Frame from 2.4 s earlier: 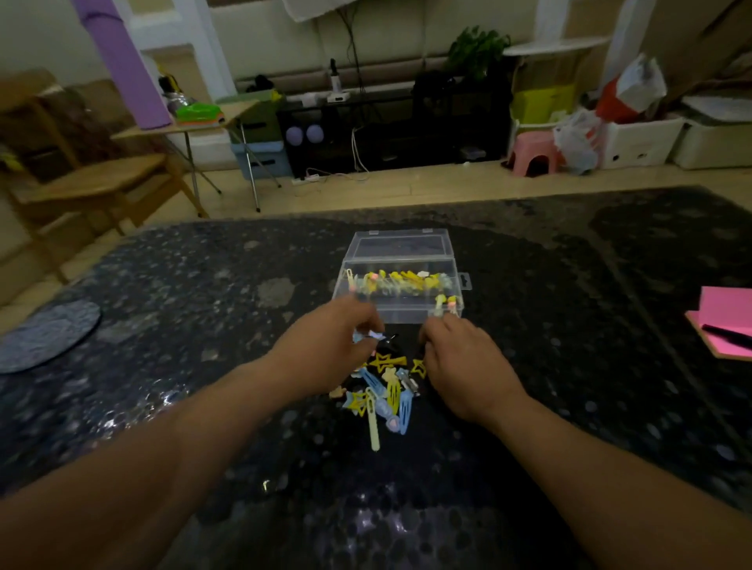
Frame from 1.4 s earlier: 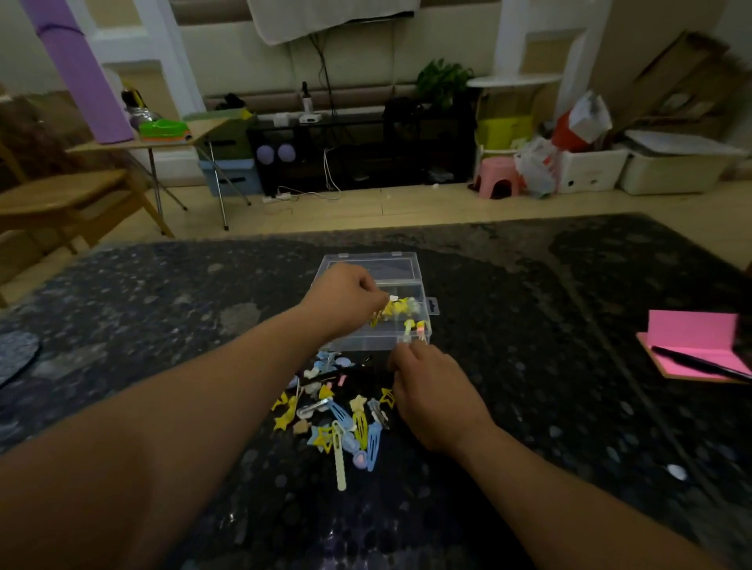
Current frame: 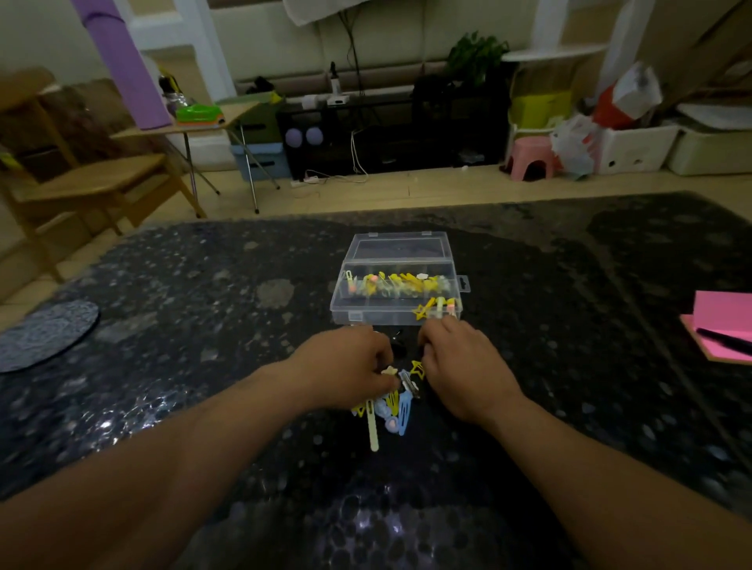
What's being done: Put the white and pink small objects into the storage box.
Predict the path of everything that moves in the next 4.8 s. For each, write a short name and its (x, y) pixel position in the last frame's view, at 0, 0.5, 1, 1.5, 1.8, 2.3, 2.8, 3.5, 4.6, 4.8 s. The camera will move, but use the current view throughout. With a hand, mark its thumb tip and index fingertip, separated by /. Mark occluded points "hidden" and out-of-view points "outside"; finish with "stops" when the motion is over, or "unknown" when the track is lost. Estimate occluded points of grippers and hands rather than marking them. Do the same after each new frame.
silver and white hair clip: (409, 383) (409, 387) (412, 385) (420, 308) stops
left hand: (400, 378)/(389, 366) (406, 393)/(410, 381) (407, 389)/(409, 380) (424, 304)/(409, 308) (416, 276)/(399, 290) (416, 301)/(398, 306) (382, 312)/(386, 313) (402, 373)/(385, 369) (418, 291)/(416, 299) (417, 352)/(404, 355)

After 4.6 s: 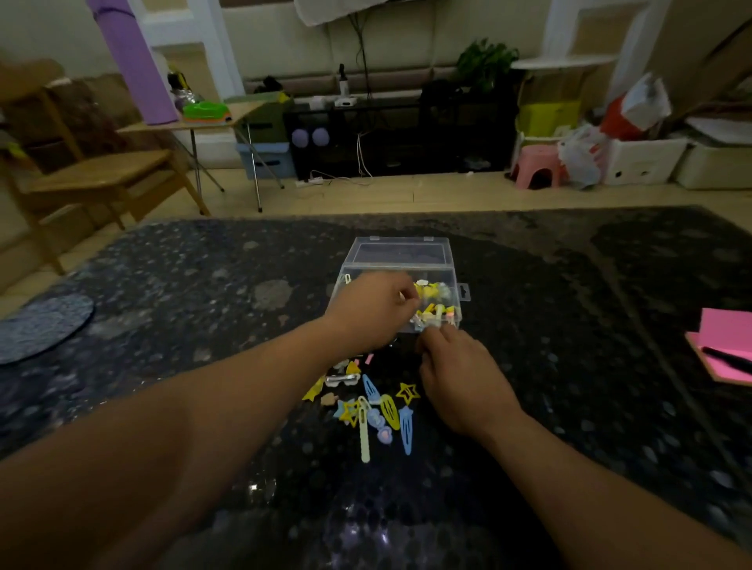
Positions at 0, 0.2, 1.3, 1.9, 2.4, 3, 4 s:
yellow oval snap clip: (390, 411) (390, 411) (390, 411) (390, 411) (390, 411) (398, 390) (414, 293)
left hand: (417, 298)/(414, 306) (414, 361)/(400, 363) (405, 286)/(402, 301) (406, 302)/(405, 302) (385, 402)/(388, 390) (403, 376)/(392, 364) (422, 303)/(420, 298)

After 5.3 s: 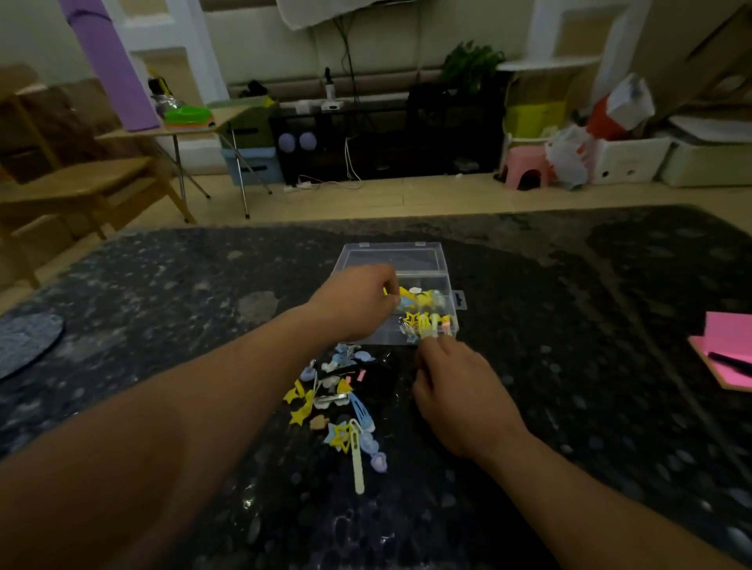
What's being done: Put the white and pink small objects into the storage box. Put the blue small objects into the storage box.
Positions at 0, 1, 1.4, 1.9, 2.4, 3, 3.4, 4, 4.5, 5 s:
blue star-tipped snap clip: (402, 299) (391, 333) (391, 333) (391, 333) (391, 333) (391, 333) (391, 333) (391, 333) hidden hidden
blue teardrop snap clip: (361, 413) (361, 413) (361, 413) (361, 413) (361, 413) (361, 413) (376, 407) (381, 309) (385, 326) (385, 326)
left hand: (395, 294)/(392, 297) (352, 331)/(355, 335) (443, 410)/(429, 396) (366, 307)/(362, 316) (366, 303)/(362, 316) (353, 393)/(367, 388) (365, 400)/(361, 399) (371, 307)/(353, 306) (374, 304)/(361, 322) (360, 407)/(366, 401)
right hand: (419, 375)/(423, 376) (446, 348)/(435, 320) (447, 346)/(431, 315) (444, 343)/(442, 304) (441, 346)/(450, 299) (440, 351)/(450, 303) stops

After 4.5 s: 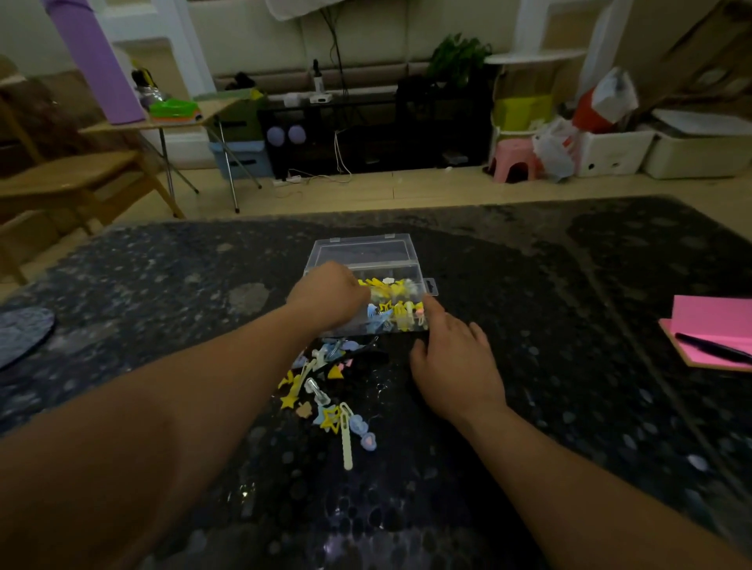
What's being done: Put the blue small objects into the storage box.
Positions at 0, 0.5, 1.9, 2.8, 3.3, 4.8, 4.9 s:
lavender clip with pink heart: (364, 434) (364, 434) (361, 294) hidden hidden hidden hidden
left hand: (362, 294)/(349, 311) (348, 390)/(354, 384) (360, 303)/(343, 309) (351, 296)/(352, 305) (346, 316)/(350, 315) (332, 305)/(327, 317) (327, 304)/(327, 316)

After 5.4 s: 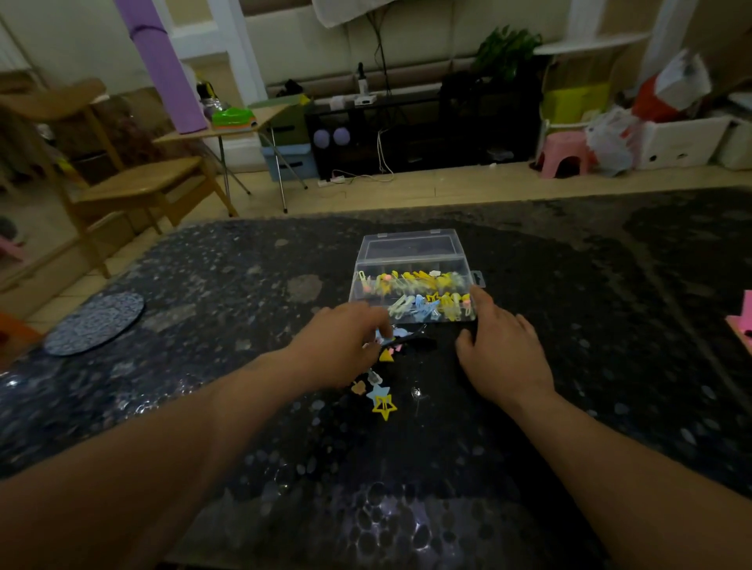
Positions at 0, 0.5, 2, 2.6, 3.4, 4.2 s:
yellow hollow star clip: (384, 405) (385, 397) (386, 303) stops
small yellow star clip: (335, 361) (335, 361) (335, 361) (341, 352) (393, 281) (392, 300)
left hand: (378, 347)/(387, 338) (383, 411)/(388, 386) (348, 329)/(342, 330) (341, 358)/(334, 353) (386, 287)/(378, 299) (372, 290)/(369, 290)

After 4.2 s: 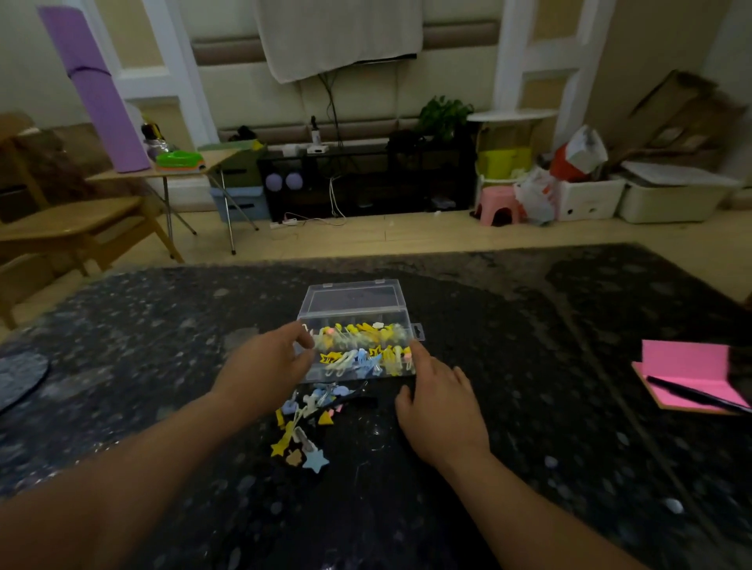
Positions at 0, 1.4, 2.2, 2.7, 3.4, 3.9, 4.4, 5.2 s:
solid yellow star clip: (280, 448) (280, 442) hidden hidden (325, 360) stops
light blue star clip: (315, 461) (315, 461) (315, 461) (315, 461) (322, 458) (320, 379) hidden hidden
left hand: (312, 347)/(309, 348) (284, 449)/(274, 440) (326, 338)/(319, 352) (328, 338)/(333, 343) (325, 469)/(331, 445) (328, 385)/(318, 385) (362, 345)/(357, 345) (302, 387)/(311, 388)

